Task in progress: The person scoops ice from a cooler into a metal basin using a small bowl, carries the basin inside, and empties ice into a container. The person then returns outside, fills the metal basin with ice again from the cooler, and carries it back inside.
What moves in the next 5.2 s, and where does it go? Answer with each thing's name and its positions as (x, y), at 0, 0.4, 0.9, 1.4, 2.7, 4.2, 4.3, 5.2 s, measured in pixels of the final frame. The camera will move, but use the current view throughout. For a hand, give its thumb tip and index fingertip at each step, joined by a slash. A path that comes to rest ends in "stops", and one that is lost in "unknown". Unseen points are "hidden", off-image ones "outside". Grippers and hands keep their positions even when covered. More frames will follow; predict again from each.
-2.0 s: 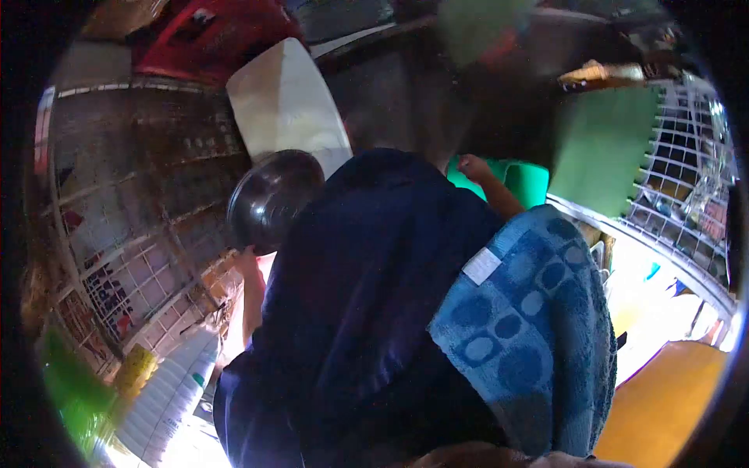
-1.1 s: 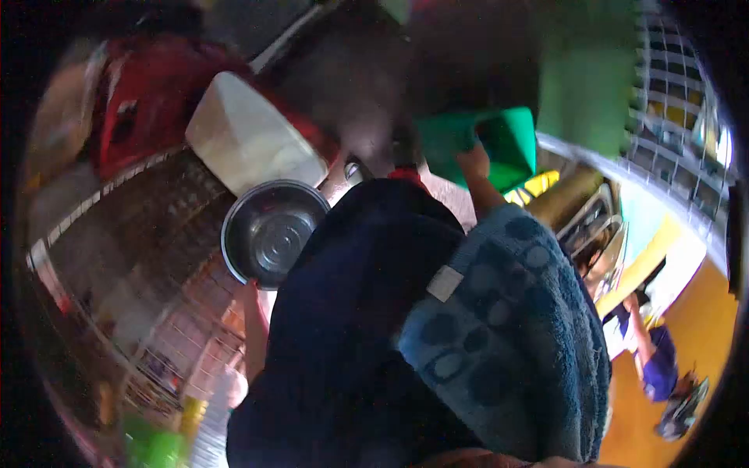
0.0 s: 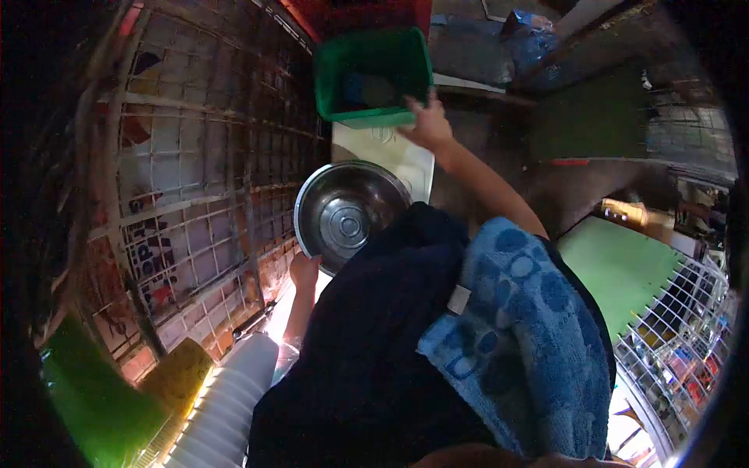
round metal basin: (351, 218) (366, 225) (378, 233) (377, 237) (348, 239) (370, 335) (364, 332) (286, 339)
green plastic bin: (372, 77) (360, 53) (366, 64) (366, 64) (366, 64) (366, 64) (366, 64) hidden
black bucket: hidden (524, 262) (524, 262) (525, 265) (506, 235) (398, 193) (413, 195) (413, 195)
left hand: (321, 254)/(314, 251) (332, 257)/(326, 258) (343, 247)/(338, 241) (352, 251)/(345, 241) (316, 270)/(311, 273) (372, 371)/(375, 371) (356, 369)/(358, 368) (292, 373)/(294, 375)
right hand: (413, 114)/(414, 92) (394, 91)/(404, 68) (517, 262)/(521, 265) (532, 240)/(540, 242) (514, 228)/(519, 223) (409, 227)/(393, 221) (398, 252)/(383, 245) (419, 213)/(400, 187)

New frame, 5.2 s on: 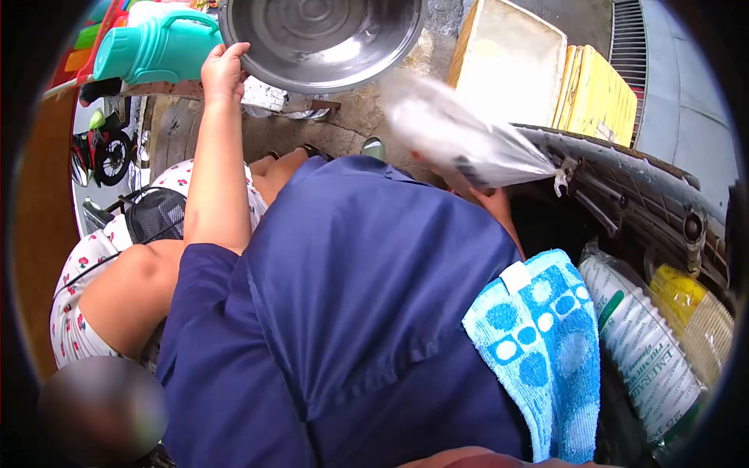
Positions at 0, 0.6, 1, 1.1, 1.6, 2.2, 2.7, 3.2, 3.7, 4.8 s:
round metal basin: (321, 23) outside outside outside outside outside outside hidden hidden hidden
small white bowl: hidden (490, 57) (490, 57) (490, 57) (490, 57) (490, 57) (490, 57) (490, 57) (490, 57) (574, 153)
left hand: (246, 37)/(240, 41) outside outside outside outside outside outside unknown
right hand: (472, 186)/(491, 167) (471, 168)/(483, 166) (486, 138)/(494, 141) (489, 133)/(496, 137) (493, 107)/(497, 113) (498, 78)/(498, 81) (528, 27)/(525, 35) outside/(566, 8) (608, 52)/(601, 64) (662, 139)/(665, 150)

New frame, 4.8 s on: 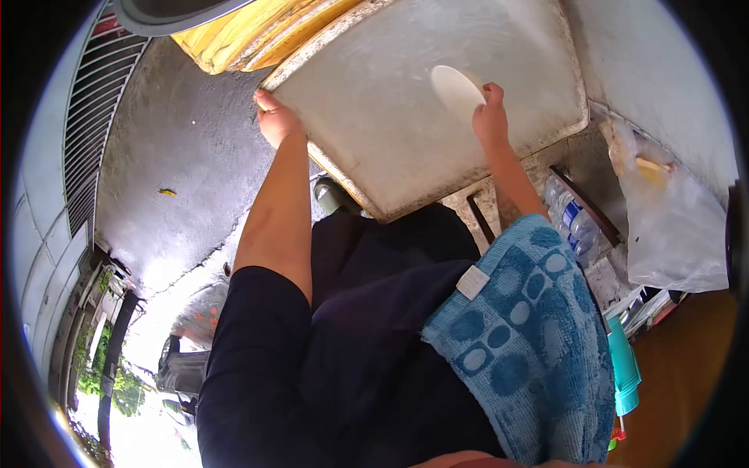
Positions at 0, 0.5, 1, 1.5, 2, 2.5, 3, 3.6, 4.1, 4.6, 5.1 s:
small white bowl: (459, 92) (428, 126) (396, 135) (382, 116) (398, 106) (495, 38) hidden (452, 130) (405, 114) (367, 103) (368, 107)
left hand: (261, 86)/(267, 93) (260, 87)/(263, 98) (256, 94)/(260, 104) (260, 92)/(262, 103) (257, 93)/(260, 106) (256, 97)/(258, 112) (249, 109)/(255, 120) (255, 107)/(256, 122) (255, 109)/(258, 115) (254, 109)/(256, 116) (254, 110)/(253, 123)
right hand: (477, 102)/(488, 81) (423, 128)/(442, 108) (398, 130)/(407, 105) (395, 114)/(396, 83) (432, 126)/(430, 95) (589, 115)/(569, 77) unknown

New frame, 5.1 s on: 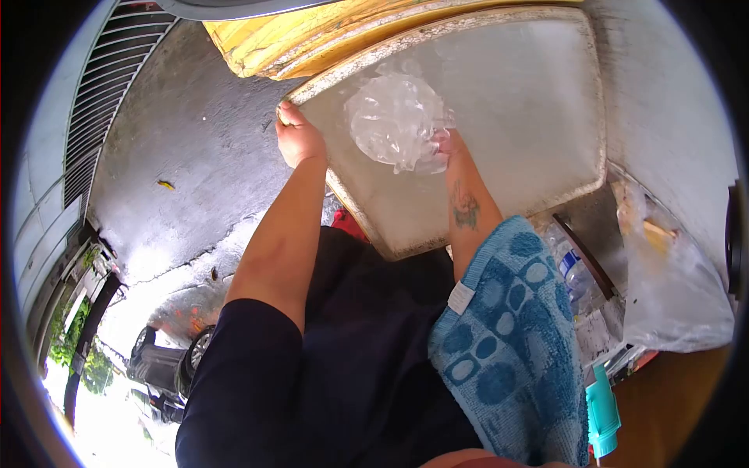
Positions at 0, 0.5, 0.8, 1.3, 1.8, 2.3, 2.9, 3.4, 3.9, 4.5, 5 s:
small white bowl: (397, 123) (501, 141) outside (599, 135) (470, 115) (441, 90) (450, 93) (560, 100) hidden (523, 129) (498, 82)
right hand: (429, 120)/(426, 104) (538, 178)/(536, 148) unknown

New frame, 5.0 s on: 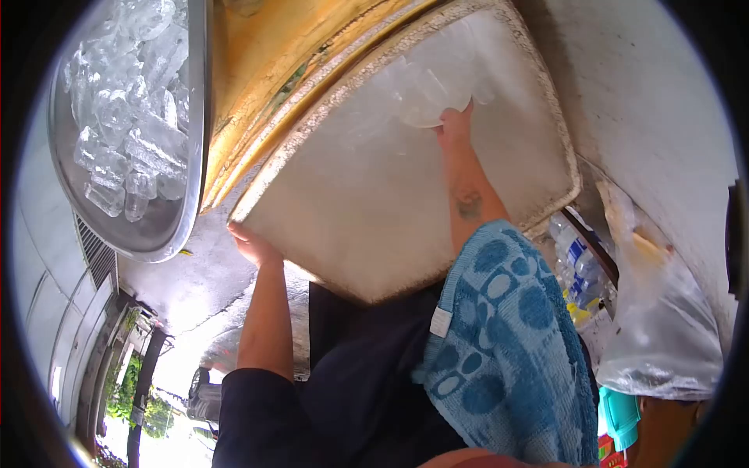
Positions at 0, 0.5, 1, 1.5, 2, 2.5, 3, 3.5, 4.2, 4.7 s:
small white bowl: (437, 103) (424, 96) (416, 153) hidden hidden (409, 172) (375, 145) (361, 142) (398, 262) hidden
left hand: (232, 221)/(239, 217) (229, 222)/(239, 215) (231, 218)/(241, 209) (231, 217)/(242, 215) (231, 216)/(243, 214) (233, 219)/(242, 210) (232, 223)/(244, 213) (232, 221)/(241, 212) (239, 208)/(249, 210) (210, 261)/(214, 246)
right hand: (442, 108)/(462, 88) (441, 106)/(436, 80) (451, 163)/(445, 126) (353, 448)/(305, 191) unknown

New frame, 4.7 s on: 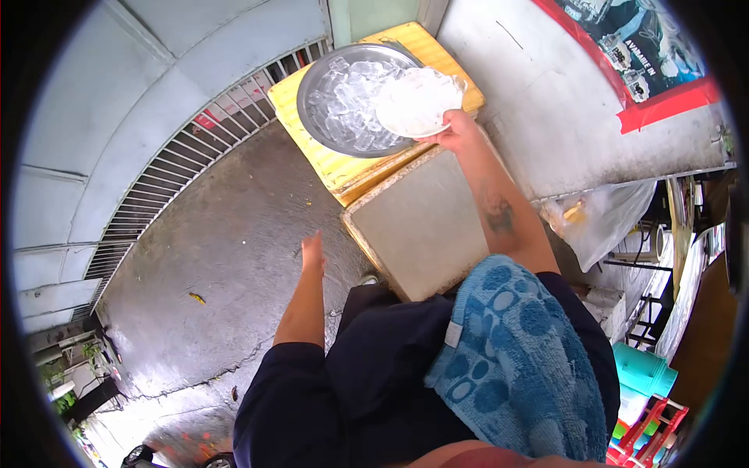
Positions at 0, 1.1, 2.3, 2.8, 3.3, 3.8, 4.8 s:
round metal basin: (363, 101) (369, 119) (514, 269) (603, 284) (629, 273) (644, 223) (631, 123)
small white bowl: (418, 104) (457, 207) (474, 225) hidden hidden hidden hidden
left hand: (322, 225)/(312, 231) (359, 169)/(335, 164) (484, 247)/(480, 255) (601, 259)/(590, 261) (633, 245)/(624, 244) (634, 194)/(627, 195) (635, 108)/(632, 111)
right hand: (443, 116)/(432, 94) (462, 183)/(475, 182) (572, 289)/(563, 288) (633, 323)/(628, 325) (658, 310)/(653, 303) (680, 250)/(673, 248) (658, 130)/(653, 133)

